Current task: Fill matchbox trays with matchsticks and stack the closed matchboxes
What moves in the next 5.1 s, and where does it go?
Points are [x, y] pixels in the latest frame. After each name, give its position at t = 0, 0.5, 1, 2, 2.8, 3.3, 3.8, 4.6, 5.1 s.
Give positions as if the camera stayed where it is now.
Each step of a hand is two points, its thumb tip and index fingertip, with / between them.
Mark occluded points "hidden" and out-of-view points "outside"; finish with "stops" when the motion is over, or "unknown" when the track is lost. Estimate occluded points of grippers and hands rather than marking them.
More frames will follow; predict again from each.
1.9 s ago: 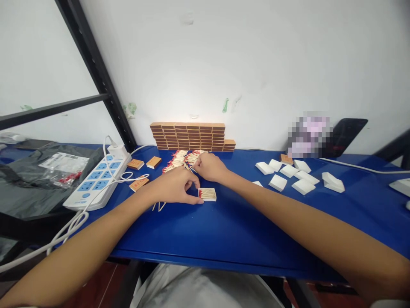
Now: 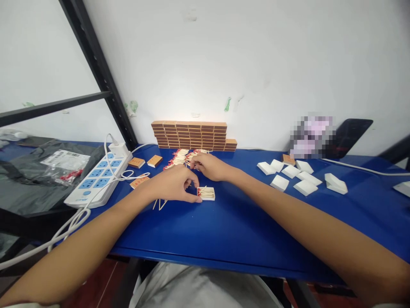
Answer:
small bunch of matchsticks: hidden [193, 167] [215, 180] [216, 182] [211, 188] [210, 190] hidden hidden hidden
right hand: [200, 166]/[192, 170] [197, 167]/[198, 168] [221, 179]/[223, 181] [222, 181]/[223, 185] [214, 188]/[213, 189] [215, 189]/[212, 191] [226, 175]/[226, 176] [221, 178]/[223, 182] [218, 178]/[221, 181]

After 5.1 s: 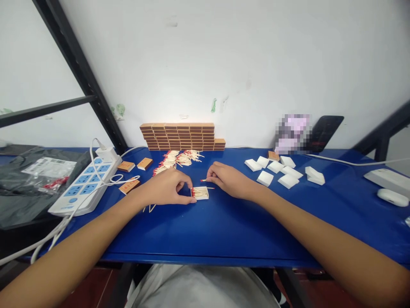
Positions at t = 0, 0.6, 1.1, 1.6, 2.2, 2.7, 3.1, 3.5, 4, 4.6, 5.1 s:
white matchbox tray: [200, 193] [200, 195] [200, 201] [202, 202] [207, 208] [207, 208] [208, 208] [207, 208] [205, 201] [203, 191] [203, 191]
small bunch of matchsticks: hidden hidden hidden hidden [182, 169] [181, 171] [182, 174] [181, 169] [186, 165] [203, 187] [202, 187]
left hand: [196, 202]/[192, 192] [196, 204]/[192, 194] [195, 209]/[193, 198] [196, 210]/[193, 200] [201, 216]/[194, 206] [201, 217]/[194, 207] [201, 218]/[195, 207] [201, 217]/[196, 206] [200, 210]/[194, 201] [199, 198]/[194, 191] [199, 198]/[195, 191]
right hand: [208, 177]/[210, 181] [206, 186]/[206, 184] [200, 172]/[196, 172] [179, 162]/[181, 162] [184, 170]/[186, 174] [186, 175]/[187, 178] [188, 175]/[188, 177] [184, 169]/[185, 170] [188, 164]/[193, 169] [207, 183]/[208, 187] [205, 184]/[207, 188]

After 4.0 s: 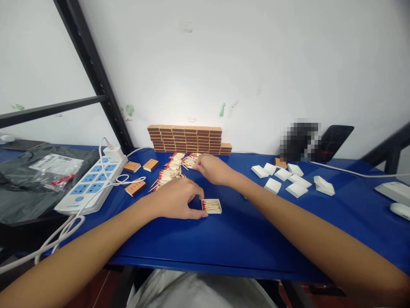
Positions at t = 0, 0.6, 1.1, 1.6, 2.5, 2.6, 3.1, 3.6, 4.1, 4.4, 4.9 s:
white matchbox tray: [211, 206] [209, 195] [209, 196] [209, 196] [209, 197] [211, 197] [209, 197] [210, 197] [210, 196] [210, 197] [205, 181]
orange matchbox sleeve: [281, 163] [281, 163] [281, 163] [281, 163] [281, 163] [281, 163] [281, 163] [281, 163] [281, 163] [279, 160] [232, 174]
small bunch of matchsticks: [192, 168] [209, 191] [208, 191] [209, 192] [208, 193] [209, 193] [210, 195] hidden hidden hidden hidden
left hand: [206, 215]/[200, 205] [205, 202]/[200, 194] [205, 202]/[201, 195] [205, 202]/[201, 195] [205, 202]/[199, 196] [205, 202]/[200, 196] [206, 203]/[202, 196] [206, 203]/[202, 195] [206, 204]/[203, 194] [207, 204]/[203, 195] [204, 189]/[197, 182]
right hand: [194, 167]/[199, 172] [214, 188]/[215, 191] [211, 189]/[213, 192] [213, 194]/[216, 195] [213, 190]/[209, 194] [213, 190]/[209, 194] [215, 189]/[215, 190] [219, 176]/[227, 178] [282, 152]/[285, 155] [272, 160]/[284, 164] [240, 177]/[236, 170]

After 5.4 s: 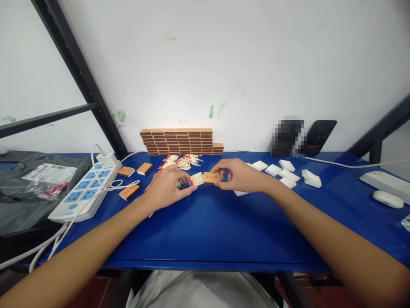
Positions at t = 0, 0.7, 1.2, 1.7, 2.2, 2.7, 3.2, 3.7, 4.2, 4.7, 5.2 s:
orange matchbox sleeve: [212, 177] [198, 189] [222, 145] [216, 166] stops
left hand: [196, 187]/[190, 184] [200, 206]/[194, 187] [194, 182]/[193, 178] [196, 187]/[197, 182] stops
right hand: [217, 184]/[211, 177] [205, 196]/[196, 182] [223, 147]/[224, 143] [217, 158]/[219, 154] [222, 151]/[224, 145] [222, 149]/[225, 148] [222, 151]/[225, 150] [215, 151]/[224, 145] [211, 144]/[219, 143] [208, 152]/[218, 142] [207, 149]/[216, 142]

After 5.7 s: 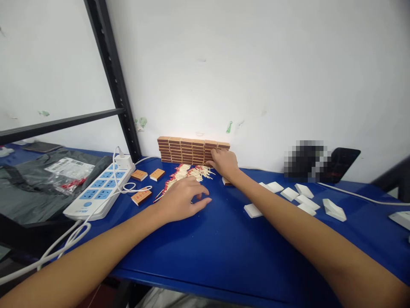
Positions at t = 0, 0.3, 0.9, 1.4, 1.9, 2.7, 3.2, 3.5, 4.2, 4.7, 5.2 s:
stack of orange matchboxes: [211, 150] [210, 150] [210, 148] [209, 144] [209, 145] [215, 144] [224, 157] [244, 151] [252, 171] stops
column of orange matchboxes: [224, 146] [224, 146] [224, 146] [224, 146] [224, 146] [224, 146] [224, 146] [224, 146] [224, 146] [221, 154] [216, 154]
left hand: [210, 200]/[209, 198] [210, 201]/[209, 199] [210, 200]/[208, 200] [210, 200]/[208, 199] [210, 201]/[207, 200] [209, 200]/[207, 200] [198, 175]/[198, 167] [198, 174]/[196, 167] [202, 179]/[201, 178] stops
right hand: [208, 162]/[213, 157] [209, 160]/[214, 156] [209, 156]/[214, 152] [210, 153]/[209, 135] [208, 153]/[207, 132] [211, 152]/[211, 138] [215, 172]/[223, 146] [232, 161]/[242, 142] [236, 151]/[239, 145] [222, 150]/[224, 144] [209, 160]/[210, 152]

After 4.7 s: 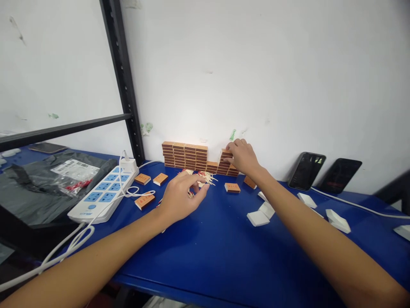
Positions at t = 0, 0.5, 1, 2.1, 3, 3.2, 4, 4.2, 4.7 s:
stack of orange matchboxes: [250, 181] [250, 181] [250, 181] [250, 181] [250, 181] [250, 181] [250, 181] [250, 181] [259, 179]
closed orange matchbox: hidden hidden hidden [243, 168] [213, 165] stops
left hand: [207, 185]/[207, 184] [208, 186]/[207, 185] [208, 187]/[208, 186] [208, 187]/[207, 186] [208, 190]/[209, 190] stops
right hand: [225, 156]/[228, 150] [212, 166]/[213, 158] [215, 163]/[217, 159] [244, 171]/[246, 168] [216, 167]/[214, 166] [217, 167]/[214, 166] [214, 149]/[217, 153] [231, 144]/[237, 153] [231, 172]/[242, 171]

